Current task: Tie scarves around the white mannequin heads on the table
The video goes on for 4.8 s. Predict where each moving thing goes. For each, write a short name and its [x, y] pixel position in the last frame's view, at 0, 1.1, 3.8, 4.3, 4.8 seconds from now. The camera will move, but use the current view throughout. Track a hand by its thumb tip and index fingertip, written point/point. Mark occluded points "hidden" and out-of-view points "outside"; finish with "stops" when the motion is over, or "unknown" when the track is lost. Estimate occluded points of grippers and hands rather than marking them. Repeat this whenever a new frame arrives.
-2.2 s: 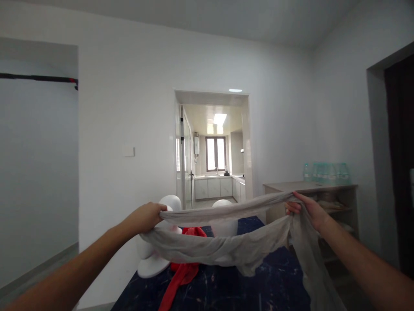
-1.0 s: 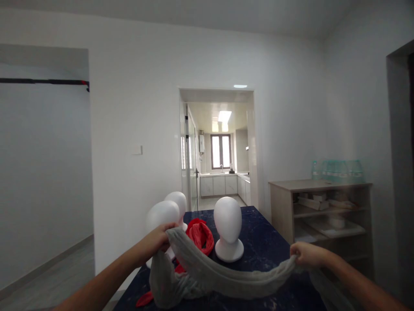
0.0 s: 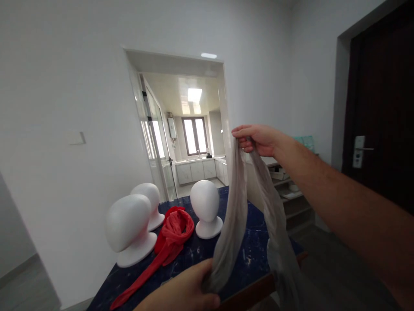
grey scarf: [238, 203] [211, 204] [223, 225] [227, 224] [227, 226]
left hand: [219, 298]/[225, 268] [191, 144]/[193, 147] unknown
right hand: [234, 135]/[237, 133] [208, 231]/[217, 236] [211, 228]/[210, 228] [205, 229]/[205, 228] [211, 232]/[211, 227]

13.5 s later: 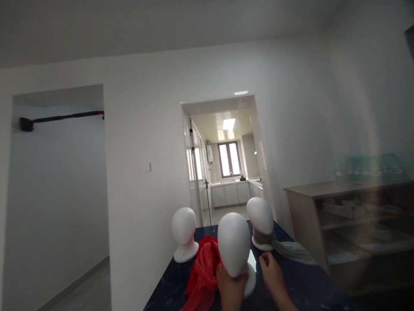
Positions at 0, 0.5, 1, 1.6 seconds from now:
sheer light red scarf: [206, 270] [205, 264] [200, 269] [180, 293]
left hand: [243, 276]/[231, 260] [216, 291]/[216, 267] [189, 233]/[192, 236] [196, 245]/[198, 243]

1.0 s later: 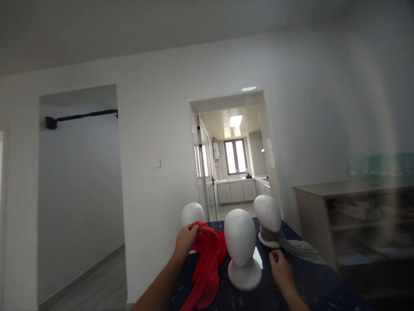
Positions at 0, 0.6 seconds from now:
sheer light red scarf: [208, 261] [193, 280]
left hand: [198, 227]/[200, 230] [207, 237]/[208, 236]

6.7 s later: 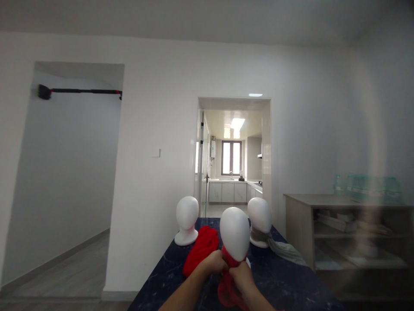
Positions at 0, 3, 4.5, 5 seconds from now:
sheer light red scarf: [232, 278] [228, 269] hidden hidden
left hand: [225, 273]/[227, 271] [222, 279]/[224, 275] [230, 294]/[238, 274] [231, 296]/[239, 282]
right hand: [231, 273]/[229, 267] [234, 265]/[239, 263] unknown

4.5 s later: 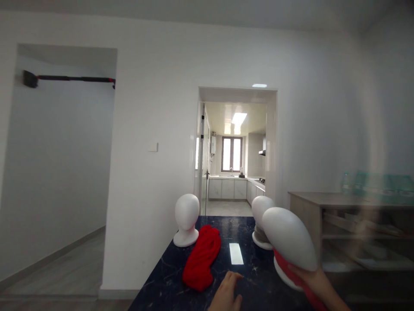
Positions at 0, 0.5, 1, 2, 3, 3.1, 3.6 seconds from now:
thick deep red scarf: [202, 257] [202, 257] [202, 257] [222, 278] [219, 275] [220, 275] [226, 280]
left hand: [236, 304]/[244, 281] [236, 306]/[244, 290] [235, 307]/[244, 290] outside/[226, 310] [214, 252]/[214, 253] [211, 253]/[213, 252] [226, 266]/[231, 254]

